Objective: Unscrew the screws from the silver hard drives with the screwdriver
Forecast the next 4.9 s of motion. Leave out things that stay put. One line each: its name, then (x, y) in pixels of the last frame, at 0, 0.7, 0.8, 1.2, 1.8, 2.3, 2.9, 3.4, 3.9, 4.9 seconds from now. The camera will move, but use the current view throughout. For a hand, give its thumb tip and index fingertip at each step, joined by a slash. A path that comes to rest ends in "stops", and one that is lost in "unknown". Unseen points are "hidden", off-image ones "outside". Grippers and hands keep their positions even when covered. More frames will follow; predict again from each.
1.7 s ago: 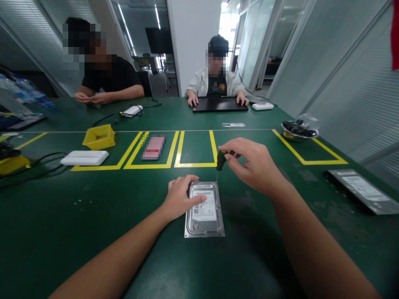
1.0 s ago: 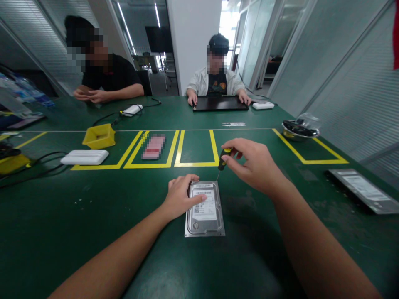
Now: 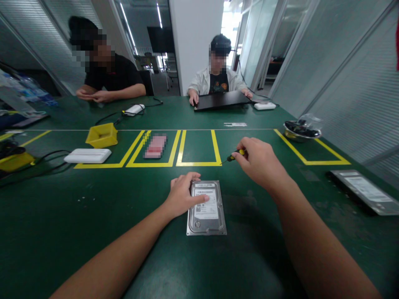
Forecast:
black and yellow screwdriver: (233, 156) (235, 173) (237, 175) (240, 177) (239, 170) (236, 169) (239, 174) (242, 179) stops
left hand: (208, 197)/(200, 178) (206, 192)/(197, 173) (206, 191)/(197, 172) (206, 192)/(198, 171) (205, 192)/(197, 170) (204, 191)/(196, 169) (204, 191)/(196, 169) (202, 189)/(196, 169) (197, 181)/(192, 169) (94, 195)/(84, 192)
right hand: (236, 154)/(238, 153) (244, 182)/(239, 173) (245, 185)/(240, 175) (245, 190)/(241, 173) (243, 182)/(242, 173) (240, 178)/(239, 174) (226, 175)/(228, 174) (198, 215)/(199, 210) (195, 237)/(196, 210) (197, 232)/(196, 211)

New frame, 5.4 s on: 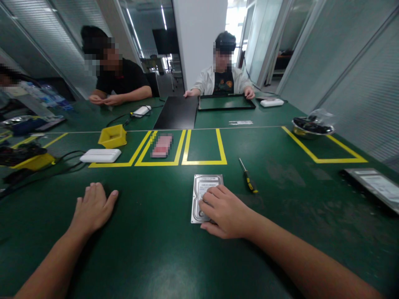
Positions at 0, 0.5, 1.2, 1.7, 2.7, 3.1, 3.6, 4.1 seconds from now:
left hand: (115, 191)/(104, 186) (117, 183)/(107, 177) (114, 180)/(107, 189) (116, 176)/(110, 184) unknown

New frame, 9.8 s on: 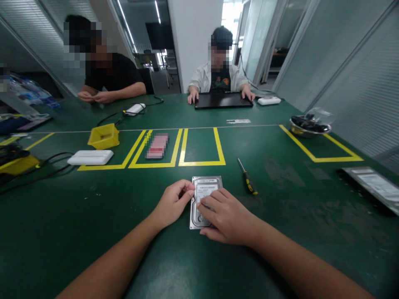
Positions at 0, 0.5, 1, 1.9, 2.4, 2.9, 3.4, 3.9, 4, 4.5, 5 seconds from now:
black and yellow screwdriver: (247, 178) (247, 178) (247, 178) (247, 178) (247, 178) (247, 178) (247, 178) (247, 178) (247, 178) (247, 178) (242, 170)
tiny silver screw: (193, 192) (191, 194) (191, 193) (192, 197) (192, 199) stops
left hand: (194, 191)/(194, 193) (192, 192)/(192, 194) (192, 192)/(193, 193) (191, 196)/(193, 199) (192, 198)/(194, 201) (192, 200)/(194, 202) stops
right hand: (201, 233)/(198, 209) (201, 233)/(198, 209) (201, 233)/(197, 209) (202, 233)/(197, 209) (201, 234)/(197, 209) (201, 234)/(197, 209) (202, 234)/(197, 209) (203, 232)/(199, 209) (207, 216)/(206, 202) (245, 178)/(246, 173) (248, 183)/(247, 178)

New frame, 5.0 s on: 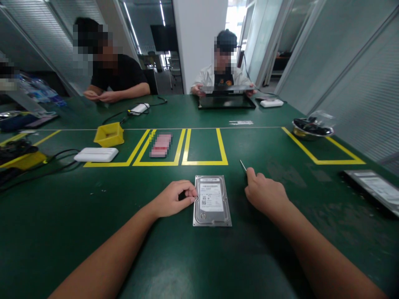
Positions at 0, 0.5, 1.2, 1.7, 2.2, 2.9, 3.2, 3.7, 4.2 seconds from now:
black and yellow screwdriver: (245, 169) (247, 158) (205, 164) (199, 174) (196, 175) (195, 179) stops
right hand: (251, 183)/(250, 177) (248, 159)/(257, 155) (218, 161)/(213, 155) (206, 170)/(202, 165) (203, 173)/(200, 168) (198, 180)/(199, 175) (198, 182)/(199, 177) (196, 184)/(197, 179) (198, 181)/(191, 171)

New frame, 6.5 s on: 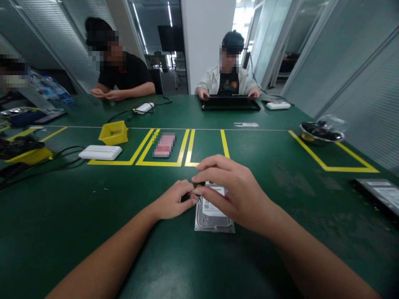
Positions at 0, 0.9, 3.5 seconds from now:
right hand: (201, 188)/(195, 183) (209, 183)/(193, 179) (203, 188)/(192, 181)

